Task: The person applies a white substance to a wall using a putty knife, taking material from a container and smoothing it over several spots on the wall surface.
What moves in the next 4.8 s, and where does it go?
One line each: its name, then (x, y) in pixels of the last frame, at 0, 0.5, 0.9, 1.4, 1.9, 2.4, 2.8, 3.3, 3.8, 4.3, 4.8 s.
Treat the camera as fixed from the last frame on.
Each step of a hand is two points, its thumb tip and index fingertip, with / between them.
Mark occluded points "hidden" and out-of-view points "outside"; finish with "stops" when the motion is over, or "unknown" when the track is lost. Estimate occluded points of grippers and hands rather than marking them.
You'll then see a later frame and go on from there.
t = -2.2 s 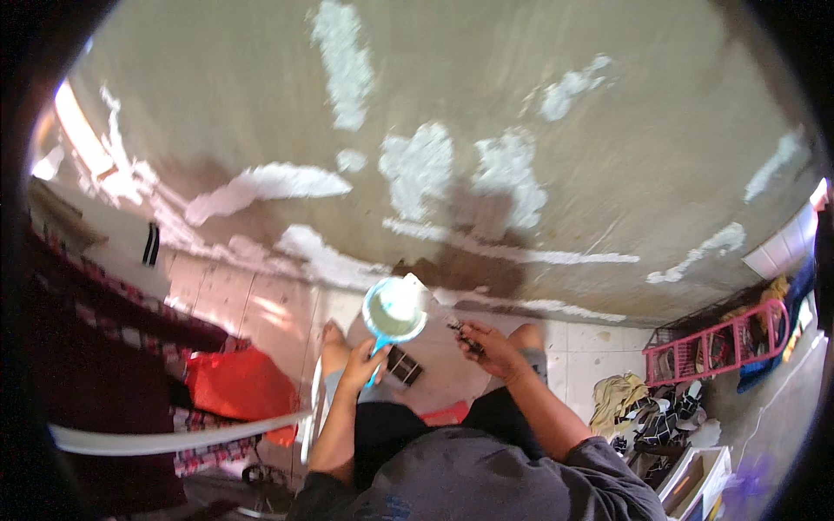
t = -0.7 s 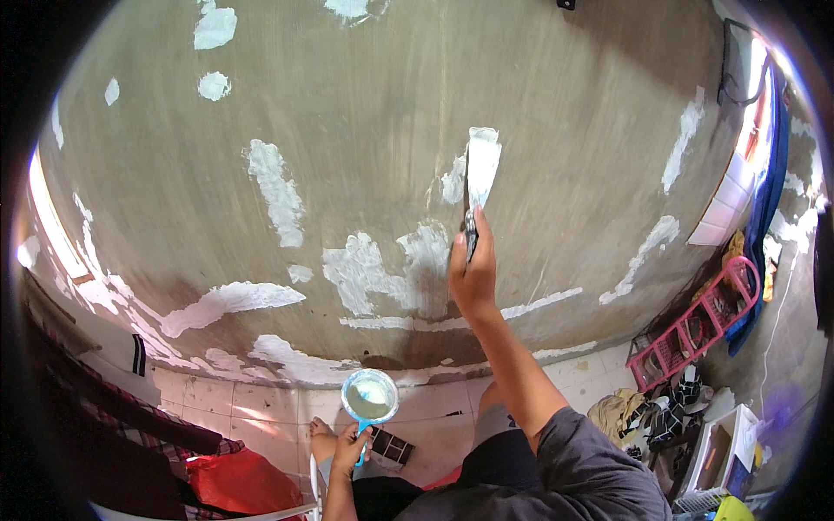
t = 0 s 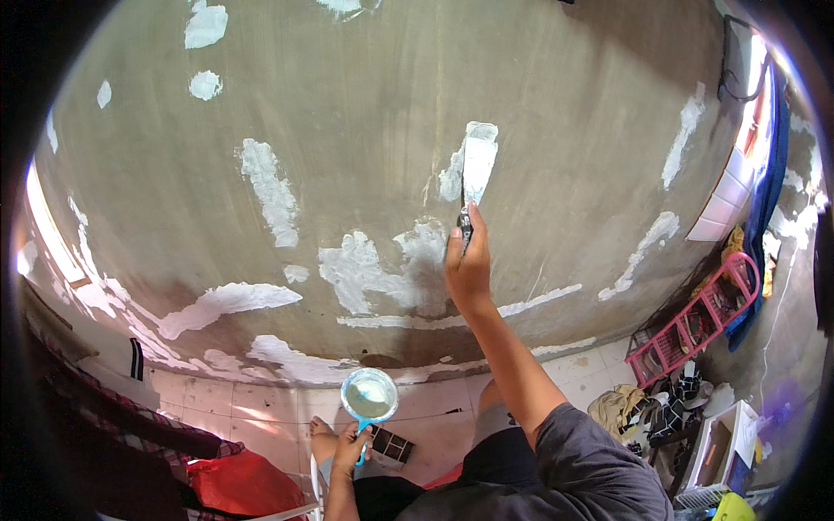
metal putty knife with black handle: (473, 193) (487, 190) (471, 228) (474, 207) (484, 204) (479, 215) (466, 199) (493, 192) (459, 224) (466, 231) (450, 237)
right hand: (461, 232)/(474, 209) (466, 231)/(483, 207) (459, 262)/(473, 237) (463, 241)/(477, 218) (472, 236)/(487, 214) (464, 247)/(479, 223) (452, 241)/(467, 215) (477, 232)/(490, 210) (445, 261)/(458, 240) (445, 268)/(460, 247) (437, 274)/(450, 252)

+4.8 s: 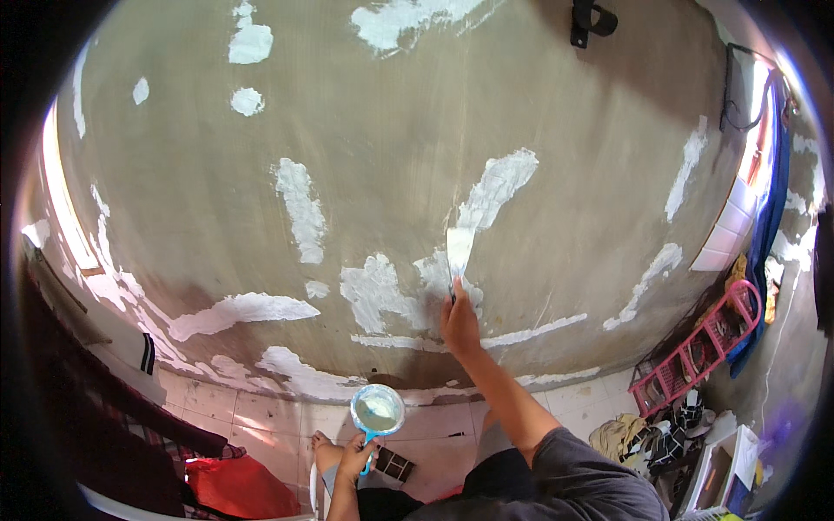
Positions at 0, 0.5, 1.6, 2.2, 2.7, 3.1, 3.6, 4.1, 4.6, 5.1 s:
metal putty knife with black handle: (457, 267) (455, 266) (494, 231) (481, 255) (461, 278) (466, 272) (461, 276) (448, 269) (452, 268) (478, 266)
right hand: (443, 301)/(456, 281) (443, 297)/(454, 277) (482, 265)/(494, 245) (469, 291)/(479, 271) (452, 309)/(461, 290) (455, 308)/(466, 288) (447, 311)/(459, 291) (439, 302)/(448, 282) (443, 302)/(453, 283) (462, 301)/(475, 282)

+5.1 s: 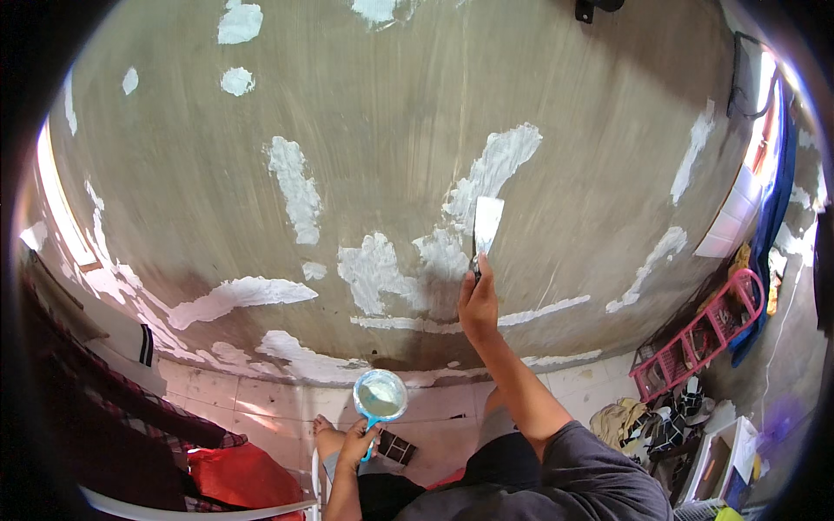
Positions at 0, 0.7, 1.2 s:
metal putty knife with black handle: (483, 244) (480, 205) (432, 337)
right hand: (467, 279)/(480, 260) (470, 242)/(480, 222) (433, 368)/(447, 340)

